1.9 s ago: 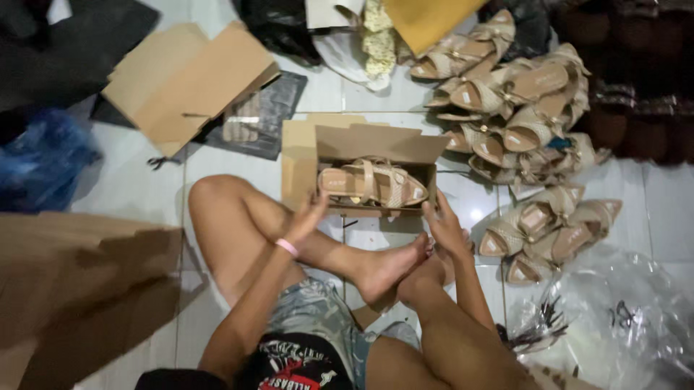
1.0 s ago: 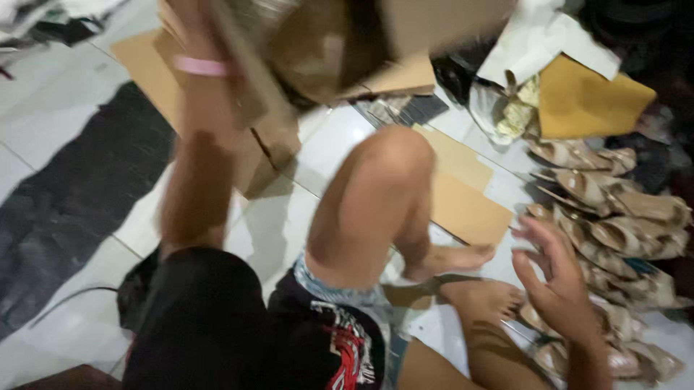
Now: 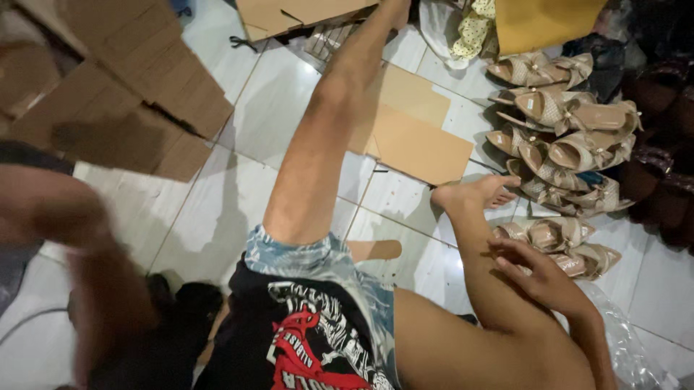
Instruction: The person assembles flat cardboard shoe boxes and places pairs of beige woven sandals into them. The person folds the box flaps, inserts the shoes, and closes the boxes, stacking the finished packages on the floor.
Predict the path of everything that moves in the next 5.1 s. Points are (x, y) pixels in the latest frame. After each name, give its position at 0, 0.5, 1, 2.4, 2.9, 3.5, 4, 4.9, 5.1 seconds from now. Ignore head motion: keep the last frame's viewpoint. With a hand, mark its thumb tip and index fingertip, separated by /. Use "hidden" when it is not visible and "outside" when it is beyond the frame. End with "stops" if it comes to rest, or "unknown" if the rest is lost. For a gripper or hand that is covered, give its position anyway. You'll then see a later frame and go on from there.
large cardboard shoe box: (412, 128) (405, 123) (407, 125) (431, 103) (472, 187) (450, 162) (419, 120) (440, 112) (435, 123)
right hand: (500, 262)/(491, 241) (459, 155)/(473, 147) (462, 163)/(463, 166) (490, 129)/(478, 126) (487, 177)/(479, 174) (502, 150)/(497, 146) (468, 154)/(476, 147) (458, 179)/(470, 171) (445, 181)/(454, 172)

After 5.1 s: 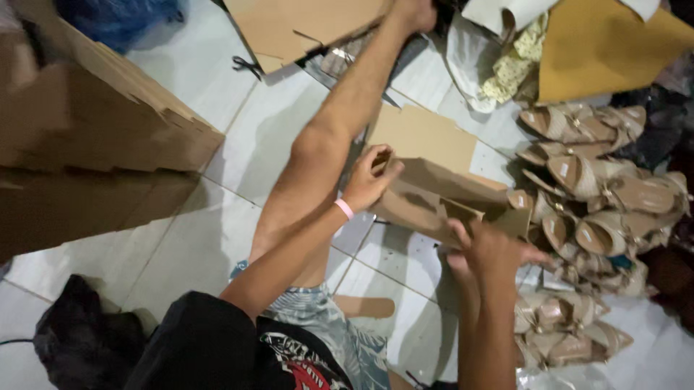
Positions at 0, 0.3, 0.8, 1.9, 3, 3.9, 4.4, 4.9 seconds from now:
small cardboard shoe box: (27, 65) (27, 65) (27, 65) (27, 65) (27, 65) outside (348, 282) (407, 291)
pair of beige woven sandals: outside outside outside outside outside outside (345, 283) (411, 294)
large cardboard shoe box: (450, 184) (439, 183) (441, 186) (431, 181) (446, 174) stops
left hand: (402, 167)/(396, 147) (395, 186)/(401, 157) (403, 197)/(405, 196) (413, 198)/(412, 183) (407, 151)/(386, 121) (85, 258)/(51, 273) outside (399, 299)/(392, 285)
right hand: (453, 244)/(464, 234) (444, 210)/(457, 224) (487, 237)/(492, 230) (470, 221)/(495, 204) (460, 227)/(475, 211) (377, 211)/(394, 185) (425, 366)/(428, 296) (463, 305)/(481, 292)

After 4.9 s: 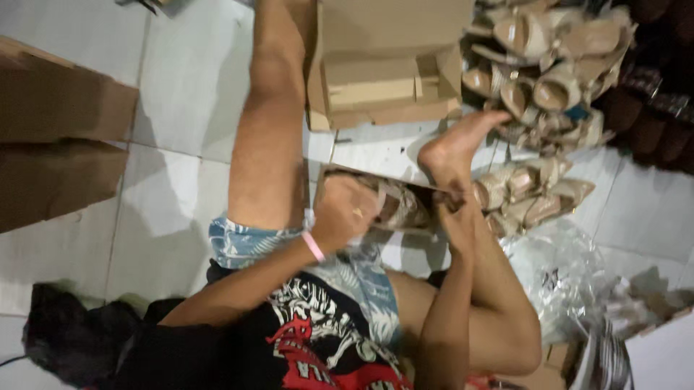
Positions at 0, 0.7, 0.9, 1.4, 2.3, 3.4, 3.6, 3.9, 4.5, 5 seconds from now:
small cardboard shoe box: (385, 200) (393, 178) (393, 174) (401, 172) (388, 203) stops
pair of beige woven sandals: (390, 204) (377, 197) (378, 196) (399, 217) (394, 82) (383, 63) (226, 152) outside outside outside
large cardboard shoe box: (385, 70) (385, 70) (385, 70) (385, 70) (393, 61) (408, 12) (228, 83) outside outside outside
large cardboard shoe box: hidden hidden hidden hidden hidden (384, 309) (384, 309) (384, 309) (384, 309) (385, 64)
left hand: (377, 207)/(367, 197) (366, 130)/(358, 133) (366, 131)/(363, 131) (358, 137)/(361, 135) (342, 100)/(346, 72) (308, 102)/(262, 56) (115, 252)/outside outside (144, 180)/(69, 191) (353, 120)/(361, 116)
right hand: (441, 199)/(455, 183) (406, 223)/(419, 195) (408, 221)/(414, 176) (450, 241)/(447, 218) (436, 73)/(452, 41) (479, 93)/(482, 85) (376, 210)/(386, 186) (135, 297)/(74, 248) (456, 159)/(456, 135) (437, 193)/(434, 180)

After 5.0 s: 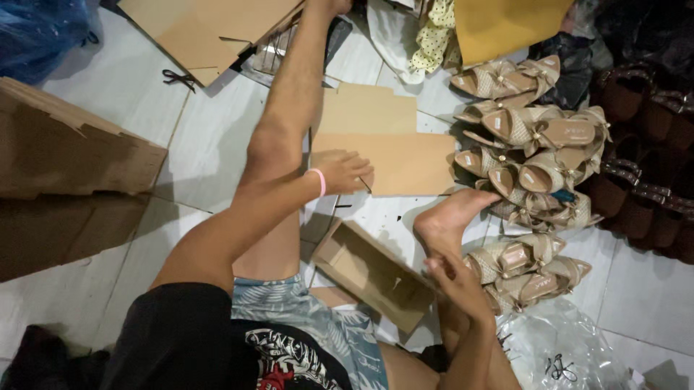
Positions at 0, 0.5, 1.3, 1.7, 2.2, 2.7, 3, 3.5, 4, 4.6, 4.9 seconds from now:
large cardboard shoe box: (382, 146) (462, 101) (388, 137) (390, 146) (386, 146) (385, 147) (403, 152) (383, 140) stops
left hand: (355, 187)/(362, 184) (364, 183)/(376, 166) (350, 168)/(353, 132) (357, 164)/(362, 162) (362, 168)/(370, 144) (370, 152)/(365, 140) (361, 114)/(355, 95) (247, 154)/(230, 138) (58, 169)/outside (54, 179)/(9, 135) (48, 174)/(17, 144)
right hand: (430, 263)/(429, 249) (420, 207)/(428, 177) (398, 181)/(421, 175) (454, 185)/(467, 175) (442, 184)/(441, 177) (438, 179)/(452, 166) (436, 201)/(445, 181) (418, 175)/(427, 158) outside outside outside

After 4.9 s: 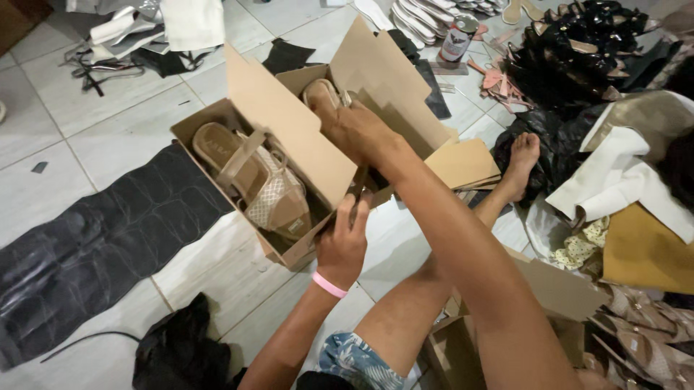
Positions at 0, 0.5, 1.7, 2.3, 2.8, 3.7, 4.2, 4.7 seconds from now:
large cardboard shoe box: (548, 298) (548, 298) (548, 298) (548, 298) (548, 298) (548, 298) (548, 298) (529, 304)
small cardboard shoe box: (363, 114) (407, 158) outside (507, 389) stops
beige woven sandal: (334, 110) (379, 144) outside outside outside (599, 375) (531, 323) (511, 328)
beige woven sandal: hidden hidden (508, 366) (456, 375) (568, 294) (531, 321) hidden hidden
left hand: (357, 219)/(365, 200) (394, 254)/(411, 237) (505, 384)/(511, 357) outside/(448, 384) (536, 260)/(524, 254) (503, 308)/(528, 297) (484, 315)/(504, 296) (467, 309)/(483, 295)
right hand: (327, 134)/(324, 119) (365, 174)/(351, 155) outside outside outside outside (574, 348)/(587, 330) (554, 348)/(557, 333)

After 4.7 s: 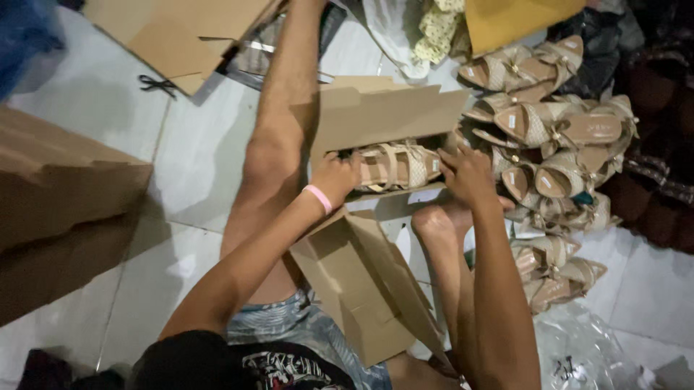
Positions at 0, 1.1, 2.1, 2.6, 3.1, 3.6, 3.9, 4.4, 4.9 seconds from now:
large cardboard shoe box: (390, 146) outside outside outside hidden hidden hidden hidden hidden
small cardboard shoe box: (363, 287) (363, 287) (363, 287) (442, 250) (601, 140) (530, 189) (516, 239) (490, 215) (557, 142)
beige woven sandal: (396, 168) outside outside outside hidden hidden hidden hidden hidden
left hand: (345, 175)/(355, 151) (74, 219)/outside outside (341, 254)/(325, 197) (474, 265)/(497, 189) (463, 235)/(475, 160) (445, 244)/(458, 206) (433, 262)/(450, 209) (501, 249)/(506, 186)
right hand: (441, 164)/(440, 147) (207, 240)/(188, 203) (234, 270)/(248, 213) (532, 222)/(529, 215) (563, 210)/(582, 178) (479, 237)/(505, 209) (448, 278)/(487, 255) (466, 279)/(485, 263) (492, 239)/(482, 185)

